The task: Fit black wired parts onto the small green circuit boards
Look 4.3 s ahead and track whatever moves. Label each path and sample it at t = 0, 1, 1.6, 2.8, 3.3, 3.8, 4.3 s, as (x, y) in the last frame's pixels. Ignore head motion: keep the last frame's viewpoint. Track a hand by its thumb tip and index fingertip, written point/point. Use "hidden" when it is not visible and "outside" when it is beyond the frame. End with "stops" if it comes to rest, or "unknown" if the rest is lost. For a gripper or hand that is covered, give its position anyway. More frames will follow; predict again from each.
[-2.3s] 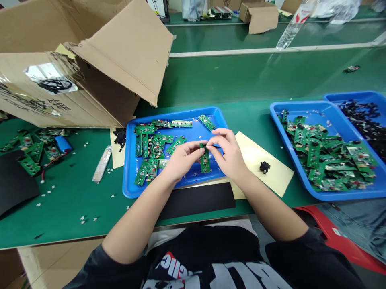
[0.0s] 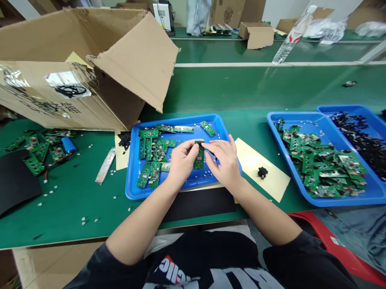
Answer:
small green circuit board with black wire: (199, 157) (206, 161) (205, 162) (204, 164) (211, 163) stops
left hand: (198, 146)/(204, 142) (205, 151)/(211, 145) (205, 150)/(210, 145) (206, 152)/(211, 148) stops
right hand: (207, 153)/(200, 148) (209, 149)/(207, 151) (209, 149)/(206, 151) (218, 149)/(214, 146) (215, 150)/(213, 155) stops

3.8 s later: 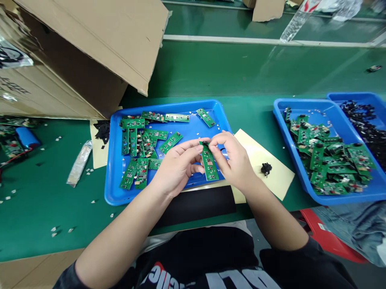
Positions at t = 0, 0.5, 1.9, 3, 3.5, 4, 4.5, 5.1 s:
small green circuit board with black wire: (209, 162) (207, 163) (201, 164) (200, 149) (207, 153) (205, 154) (211, 151) (205, 160)
left hand: (206, 147)/(212, 140) (205, 150)/(212, 140) (207, 149)/(215, 147) (206, 158)/(216, 155) (201, 153)/(206, 147) (208, 159)/(209, 149) (216, 163)/(211, 134) (209, 148)/(212, 141)
right hand: (213, 147)/(210, 151) (213, 148)/(211, 153) (216, 146)/(210, 148) (239, 151)/(227, 140) (214, 161)/(207, 152) (214, 160)/(212, 155) (217, 154)/(214, 153) (222, 147)/(214, 153)

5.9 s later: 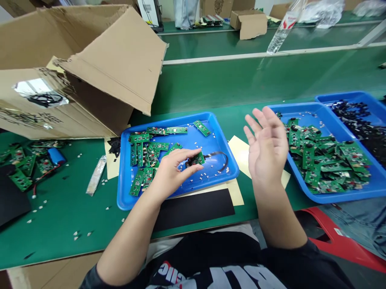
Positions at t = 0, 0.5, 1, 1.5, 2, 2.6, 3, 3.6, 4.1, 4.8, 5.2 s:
small green circuit board with black wire: (195, 160) (199, 159) (199, 161) (203, 165) (201, 172) (198, 168) (239, 169) (339, 148) hidden hidden hidden
small green circuit board with black wire: (202, 128) (202, 128) (202, 128) (202, 128) (202, 128) (202, 128) (202, 128) (198, 124) (195, 131) (195, 161) (196, 163)
left hand: (202, 167)/(202, 152) (196, 161)/(200, 153) (203, 167)/(201, 155) (203, 166)/(208, 151) (198, 162)/(201, 154) (197, 156)/(194, 149) (213, 171)/(208, 147) (204, 132)/(209, 129) (200, 133)/(197, 130) (201, 151)/(202, 148) (201, 154)/(204, 146)
right hand: (257, 132)/(260, 109) (203, 166)/(197, 157) (204, 167)/(205, 164) (207, 162)/(206, 164) (224, 144)/(222, 148) (205, 170)/(215, 158) (248, 170)/(261, 164) (337, 142)/(351, 138) (261, 133)/(255, 132) (208, 148)/(206, 151) (209, 151)/(198, 143)

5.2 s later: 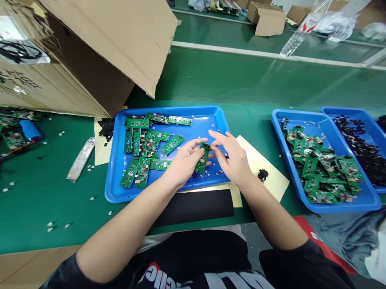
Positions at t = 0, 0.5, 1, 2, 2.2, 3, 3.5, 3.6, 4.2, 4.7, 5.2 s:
small green circuit board with black wire: (202, 158) (203, 157) (202, 157) (203, 160) (204, 160) (202, 156) (207, 164) (209, 164) (207, 156) (214, 155) (207, 158)
left hand: (207, 149)/(211, 141) (208, 149)/(211, 141) (204, 149)/(207, 139) (205, 149)/(206, 144) (206, 150)/(208, 146) (210, 142)/(207, 139) (219, 153)/(215, 158) (221, 154)/(214, 161) (218, 165)/(220, 145) (211, 158)/(217, 152) (207, 161)/(218, 160)
right hand: (217, 147)/(206, 137) (214, 148)/(205, 145) (212, 149)/(205, 148) (211, 149)/(203, 148) (210, 149)/(207, 148) (217, 146)/(213, 144) (219, 148)/(215, 153) (218, 150)/(214, 154) (250, 127)/(227, 134) (219, 160)/(218, 159) (263, 127)/(236, 125)

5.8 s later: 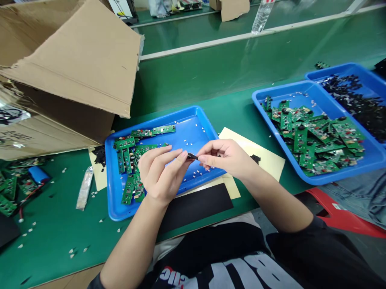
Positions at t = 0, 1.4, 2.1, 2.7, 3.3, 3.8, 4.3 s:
small green circuit board with black wire: (189, 157) (196, 162) (190, 166) (194, 172) (192, 158) (188, 160) (193, 158)
left hand: (189, 160)/(188, 156) (196, 161)/(194, 143) (191, 154)/(199, 150) (207, 168)/(211, 178) (194, 162)/(195, 149) (192, 162)/(189, 154) (199, 170)/(190, 148)
right hand: (197, 161)/(198, 160) (197, 155)/(197, 156) (204, 148)/(203, 150) (198, 157)/(188, 142) (196, 160)/(192, 155) (198, 164)/(187, 150) (196, 160)/(199, 162)

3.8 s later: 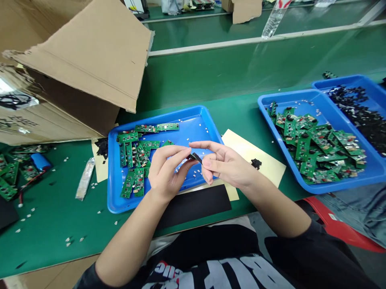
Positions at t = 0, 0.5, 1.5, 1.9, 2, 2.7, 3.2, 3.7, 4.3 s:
small green circuit board with black wire: (191, 158) (196, 157) (199, 163) (200, 166) (200, 166) (205, 165) (343, 144) hidden hidden
left hand: (195, 160)/(193, 152) (202, 169)/(195, 146) (196, 159)/(201, 149) (196, 158)/(200, 151) (195, 159)/(199, 152) (198, 155)/(196, 149) (205, 163)/(206, 157) (206, 164)/(209, 160) (207, 166)/(210, 162)
right hand: (201, 163)/(190, 148) (200, 159)/(202, 161) (202, 156)/(199, 159) (201, 155)/(199, 159) (207, 149)/(204, 155) (203, 163)/(199, 140) (331, 144)/(339, 129) (261, 161)/(251, 159) (257, 165)/(249, 166)

